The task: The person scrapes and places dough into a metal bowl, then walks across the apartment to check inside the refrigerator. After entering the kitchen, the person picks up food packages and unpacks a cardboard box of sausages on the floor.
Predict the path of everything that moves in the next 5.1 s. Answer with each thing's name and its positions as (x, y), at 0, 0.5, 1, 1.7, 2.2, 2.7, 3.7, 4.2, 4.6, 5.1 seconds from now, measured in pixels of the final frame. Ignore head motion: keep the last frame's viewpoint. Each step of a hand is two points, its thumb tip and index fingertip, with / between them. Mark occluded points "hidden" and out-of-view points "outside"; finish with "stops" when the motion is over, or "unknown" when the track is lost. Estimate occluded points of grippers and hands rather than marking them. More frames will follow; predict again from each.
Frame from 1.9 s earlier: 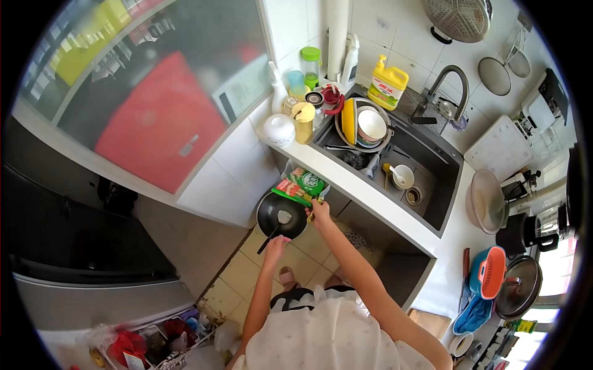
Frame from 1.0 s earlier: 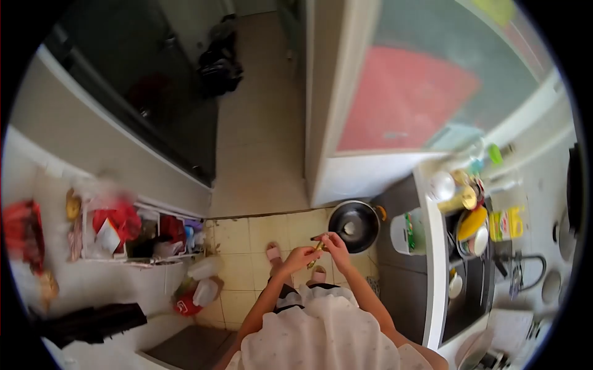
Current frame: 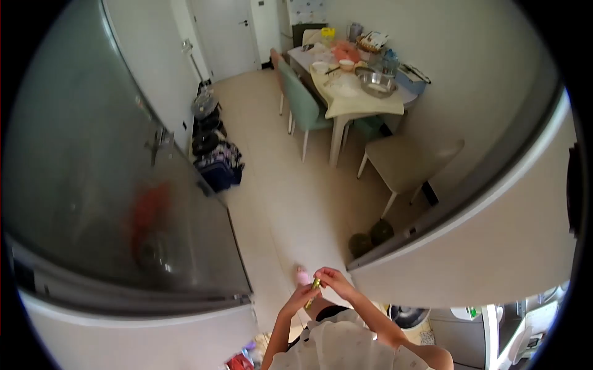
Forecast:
gold-wrapped sausage stick: (312, 291) (269, 178) (248, 104) (246, 67) (254, 51) (266, 55) (281, 55) (296, 66) (296, 72) (294, 72)
key with orange tiger keychain: hidden hidden (305, 50) (305, 50) (305, 50) (309, 53) (290, 51) (300, 61) (307, 70) (300, 68)
left hand: (318, 288)/(320, 294) (277, 179)/(279, 185) (251, 100)/(257, 104) (247, 65)/(252, 68) (255, 50)/(257, 53) (268, 53)/(268, 56) (281, 55)/(282, 57) (297, 66)/(299, 65) (296, 72)/(298, 71) (295, 72)/(295, 71)
right hand: (318, 274)/(315, 278) (274, 166)/(273, 168) (274, 105)/(271, 107) (275, 54)/(274, 55) (286, 55)/(289, 54) (306, 56)/(307, 56) (288, 53)/(290, 54) (309, 70)/(309, 72) (307, 71)/(308, 71) (300, 70)/(301, 70)

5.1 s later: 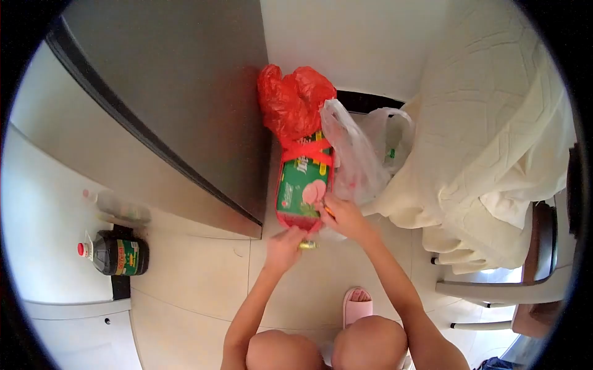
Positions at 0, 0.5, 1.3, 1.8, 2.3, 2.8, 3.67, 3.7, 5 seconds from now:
gold-wrapped sausage stick: (306, 245) (254, 352) (241, 321) (231, 291) (263, 324) (295, 304) (267, 323) (265, 324) (194, 305)
key with orange tiger keychain: (328, 211) (328, 287) (231, 268) (293, 284) (338, 274) (345, 269) (346, 280) (343, 281) (270, 319)
red printed tote bag: (306, 176) (293, 260) (288, 273) (291, 268) (293, 275) (293, 273) (284, 274) (284, 274) (289, 272)
green cardboard sausage box: (305, 174) (291, 256) (286, 282) (288, 274) (285, 273) (284, 266) (274, 268) (274, 269) (302, 298)
left hand: (300, 240)/(303, 236) (250, 350)/(256, 341) (237, 327)/(234, 310) (230, 298)/(228, 293) (268, 319)/(265, 309) (292, 312)/(287, 286) (267, 327)/(261, 307) (265, 329)/(259, 309) (201, 304)/(199, 300)
right hand: (324, 213)/(327, 208) (321, 296)/(316, 289) (243, 273)/(235, 261) (305, 288)/(296, 279) (350, 294)/(346, 291) (350, 298)/(351, 295) (360, 308)/(349, 305) (359, 309)/(346, 306) (285, 315)/(266, 303)

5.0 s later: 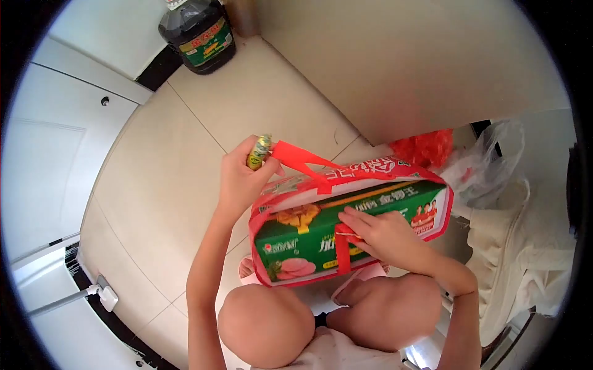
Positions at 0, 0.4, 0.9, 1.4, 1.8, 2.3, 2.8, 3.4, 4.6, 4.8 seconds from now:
gold-wrapped sausage stick: (259, 153) (268, 157) (253, 208) (261, 209) (258, 189) (252, 211) (196, 261) (182, 294) (487, 168) (455, 179)
key with orange tiger keychain: (352, 238) (377, 255) (420, 251) (423, 193) (424, 193) (430, 200) (457, 233) (479, 253) (550, 170) (529, 184)
red printed tote bag: (347, 199) (347, 217) (348, 234) (345, 241) (338, 235) (343, 242) (349, 203) (377, 211) (496, 109) (483, 123)
green cardboard sausage box: (348, 233) (351, 253) (385, 271) hidden hidden hidden hidden hidden (380, 221) (380, 221)
left hand: (273, 158)/(273, 152) (287, 166)/(287, 163) (268, 209)/(260, 225) (272, 207)/(261, 216) (269, 193)/(260, 209) (265, 216)/(257, 228) (227, 238)/(219, 250) (200, 257)/(187, 271) (484, 168)/(479, 160) (455, 178)/(449, 170)
right hand: (358, 242)/(351, 215) (372, 265)/(362, 247) (408, 272)/(394, 255) (417, 193)/(424, 202) (418, 193)/(419, 195) (423, 198)/(424, 204) (447, 222)/(446, 227) (473, 237)/(473, 242) (551, 166)/(551, 166) (463, 179)/(464, 177)

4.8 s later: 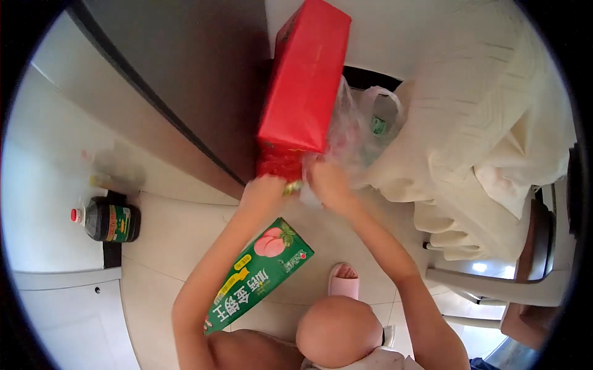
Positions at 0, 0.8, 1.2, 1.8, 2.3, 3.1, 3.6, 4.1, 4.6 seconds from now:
gold-wrapped sausage stick: (292, 188) (169, 317) hidden hidden hidden (213, 331) (211, 323) stops
key with orange tiger keychain: (353, 105) (317, 252) (293, 229) (310, 247) (303, 230) (227, 291) (223, 292) (224, 291) (219, 287)
green cardboard sausage box: (250, 277) (238, 283) (233, 271) (243, 281) (249, 278) (239, 286) stops
left hand: (288, 190)/(279, 189) (169, 310)/(178, 306) (176, 309)/(187, 303) (185, 300)/(194, 293) (188, 292)/(193, 287) (219, 323)/(211, 320) (215, 317)/(211, 316) stops
right hand: (313, 172)/(314, 167) (298, 259)/(303, 232) (282, 239)/(281, 223) (291, 250)/(302, 244) (286, 232)/(299, 229) (221, 312)/(217, 309) (224, 314)/(221, 312) (223, 312)/(220, 309) (227, 312)/(227, 311)

